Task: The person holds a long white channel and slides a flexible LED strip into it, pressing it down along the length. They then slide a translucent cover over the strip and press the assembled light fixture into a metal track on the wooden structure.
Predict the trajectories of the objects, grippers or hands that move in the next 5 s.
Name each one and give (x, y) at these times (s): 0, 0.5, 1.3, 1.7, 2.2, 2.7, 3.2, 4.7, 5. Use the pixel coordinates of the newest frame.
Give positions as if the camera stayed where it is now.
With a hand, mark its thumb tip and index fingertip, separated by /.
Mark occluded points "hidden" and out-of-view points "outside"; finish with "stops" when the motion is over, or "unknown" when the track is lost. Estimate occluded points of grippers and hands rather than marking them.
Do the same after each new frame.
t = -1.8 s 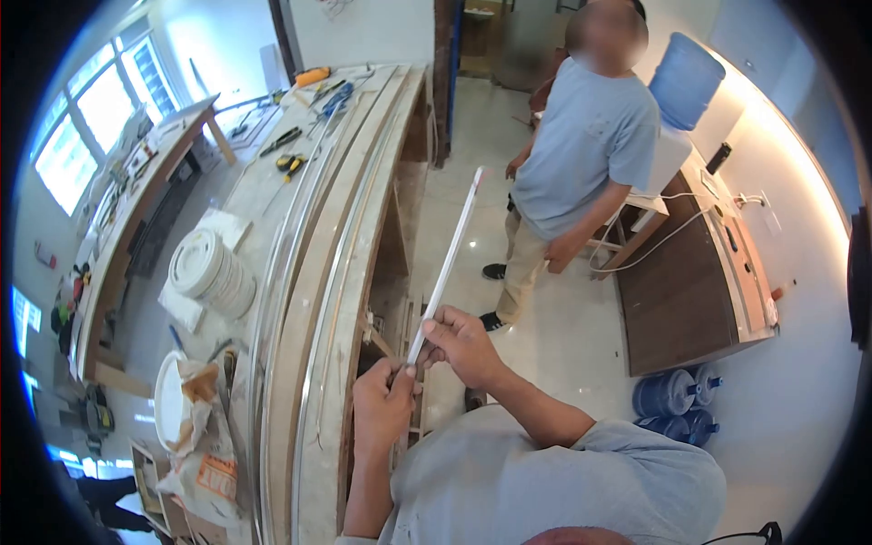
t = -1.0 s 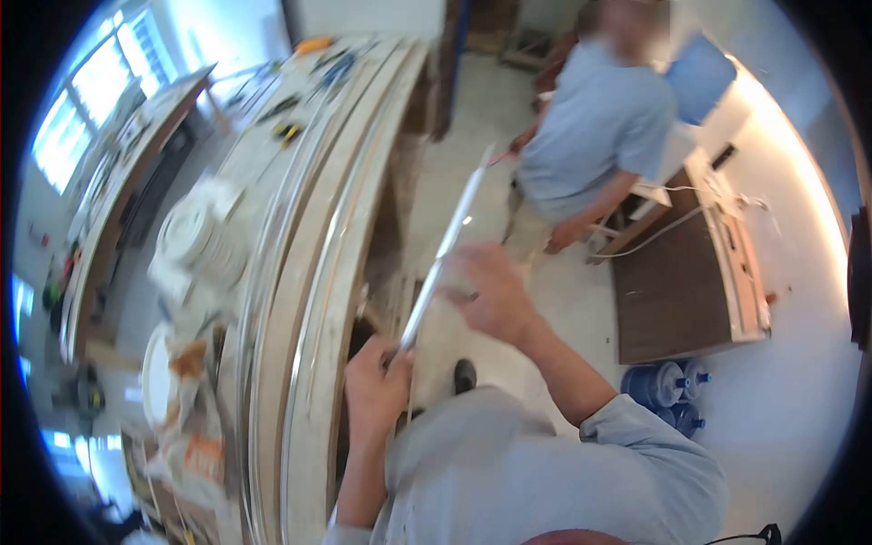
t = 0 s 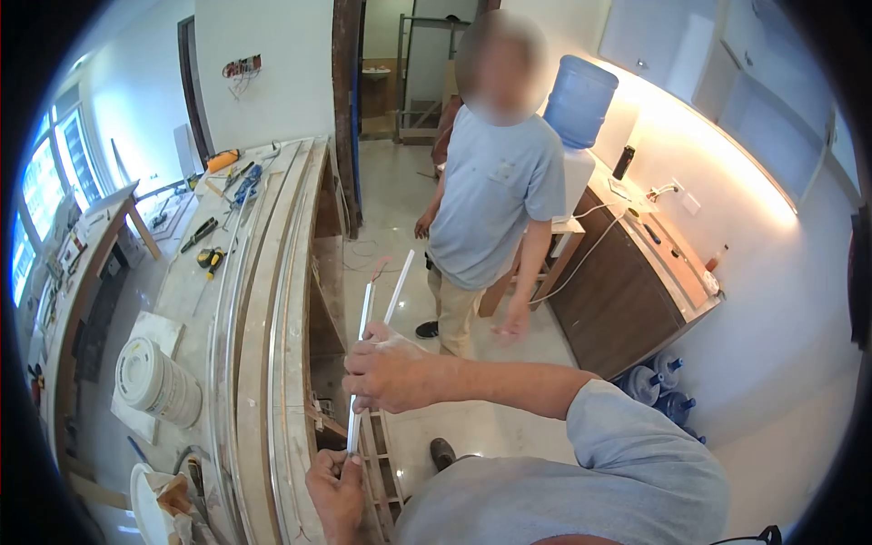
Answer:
long aluminium channel with LED strip and red wires: (356, 409) (352, 399) (346, 404) (337, 406) (339, 422) (339, 461) (348, 428) (352, 391) (351, 395)
long flexible translucent white cover strip: (362, 381) (354, 393) (350, 402) (339, 405) (341, 421) (340, 458) (349, 425) (352, 387) (352, 390)
left hand: (353, 453)/(351, 458) (348, 453)/(347, 458) (344, 453)/(345, 457) (333, 464)/(340, 466) (338, 475)/(346, 478) (335, 505)/(346, 503) (340, 493)/(351, 495) (343, 443)/(352, 452) (344, 441)/(353, 452)
right hand: (362, 404)/(366, 391) (366, 419)/(368, 416) (344, 437)/(344, 438) (336, 447)/(339, 450) (336, 456)/(334, 457) (339, 424)/(346, 429) (343, 472)/(340, 471) (347, 424)/(347, 434) (347, 425)/(349, 435)

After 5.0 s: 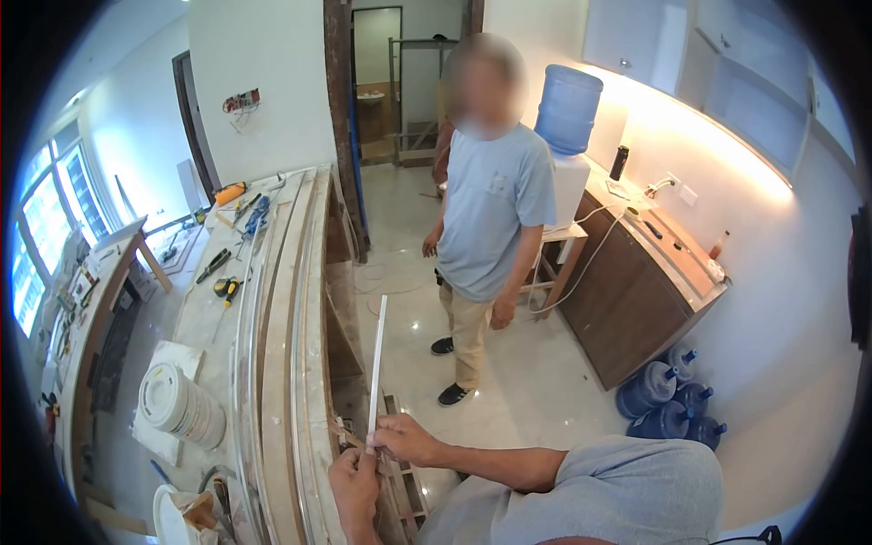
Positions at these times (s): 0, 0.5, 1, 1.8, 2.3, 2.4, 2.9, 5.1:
long aluminium channel with LED strip and red wires: (373, 402) (375, 404) (380, 398) (386, 400) (390, 408) (391, 408) (392, 435) hidden
long flexible translucent white cover strip: (373, 398) (375, 400) (381, 395) (387, 397) (391, 404) (392, 404) (392, 431) hidden
left hand: (368, 445)/(377, 456) (371, 440)/(375, 453) (373, 451)/(378, 460) (382, 444)/(389, 452) (387, 441)/(394, 448) (389, 440)/(396, 448) (391, 454)/(396, 461) unknown
right hand: (371, 431)/(373, 441) (371, 428)/(372, 437) (377, 410)/(379, 416) (382, 427)/(385, 434) (389, 417)/(390, 422) stops

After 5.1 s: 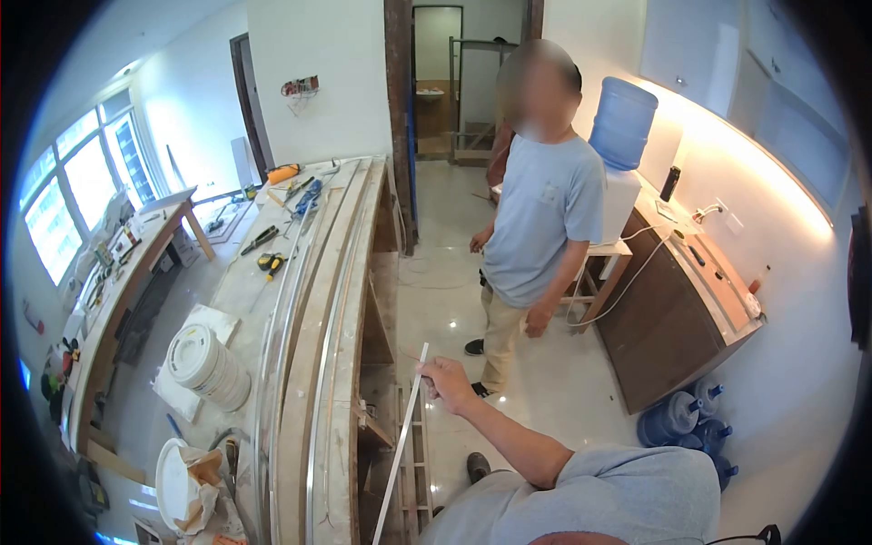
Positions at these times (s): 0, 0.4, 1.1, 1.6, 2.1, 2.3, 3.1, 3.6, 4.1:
long aluminium channel with LED strip and red wires: hidden (351, 428) hidden hidden hidden (325, 486) (329, 493) stops
long flexible translucent white cover strip: hidden (352, 421) hidden hidden hidden (325, 486) (329, 493) stops

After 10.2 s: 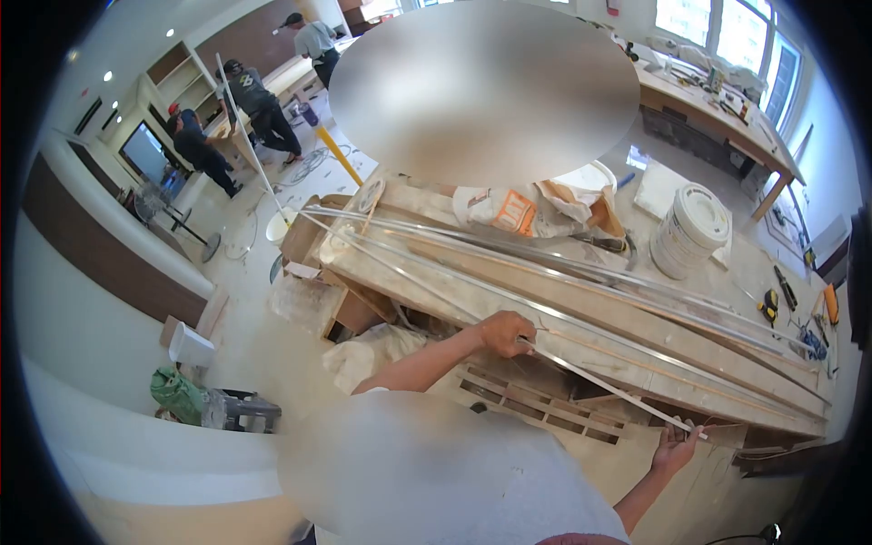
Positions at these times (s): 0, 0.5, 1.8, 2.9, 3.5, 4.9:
long aluminium channel with LED strip and red wires: (548, 354) (535, 354) (607, 389) (661, 406) (687, 418) (604, 367)
long flexible translucent white cover strip: (548, 354) (535, 354) (607, 389) (661, 406) (689, 418) (633, 380)
left hand: (528, 348)/(527, 340) (524, 356)/(522, 345) (572, 374)/(577, 370) (637, 397)/(641, 389) (681, 418)/(687, 405) (587, 358)/(588, 347)
right hand: (702, 423)/(689, 416) (697, 432)/(688, 425) (704, 441)/(702, 435) (716, 425)/(706, 433) (710, 418)/(703, 426) (708, 389)/(705, 382)

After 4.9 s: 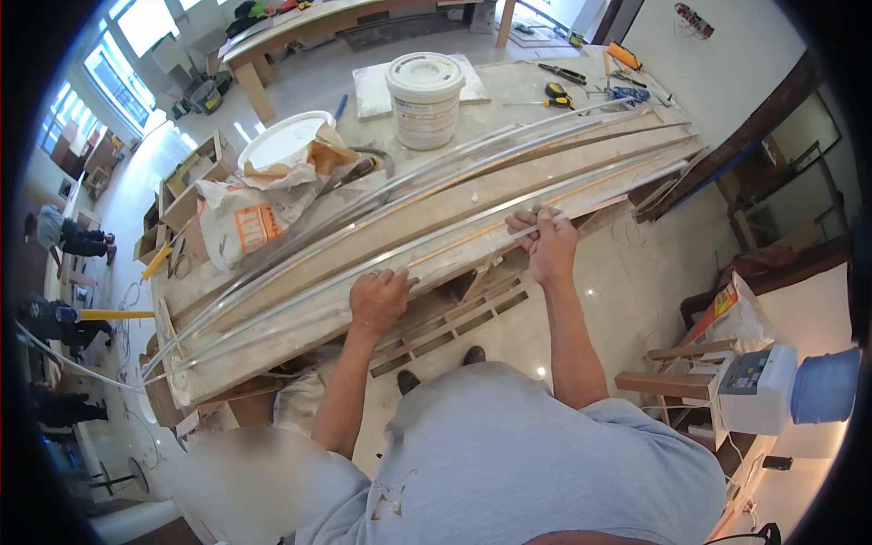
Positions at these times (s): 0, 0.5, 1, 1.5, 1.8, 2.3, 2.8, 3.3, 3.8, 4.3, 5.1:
long aluminium channel with LED strip and red wires: (436, 272) (427, 261) (374, 285) (392, 283) (408, 251) (462, 214) (404, 236) (363, 240) (348, 236) (321, 263) (269, 276)
long flexible translucent white cover strip: (470, 260) (445, 251) (413, 262) (397, 270) (416, 225) (431, 197) (379, 228) (353, 217) (326, 215) (303, 239) (257, 255)
left hand: (414, 280)/(406, 271) (414, 269)/(398, 277) (353, 293)/(343, 293) (365, 296)/(360, 290) (351, 293)/(345, 294) (368, 268)/(365, 270) (335, 274)/(334, 264) (324, 255)/(320, 251) (292, 270)/(289, 269) (281, 287)/(272, 282) (253, 288)/(250, 283)
right hand: (548, 205)/(540, 203) (541, 186)/(525, 184) (589, 124)/(574, 120) (446, 215)/(445, 212) (489, 138)/(478, 144) (405, 213)/(399, 220) (411, 181)/(403, 187) (365, 184)/(362, 188) (351, 162)/(350, 168) (350, 160)/(349, 170) (301, 154)/(305, 171)

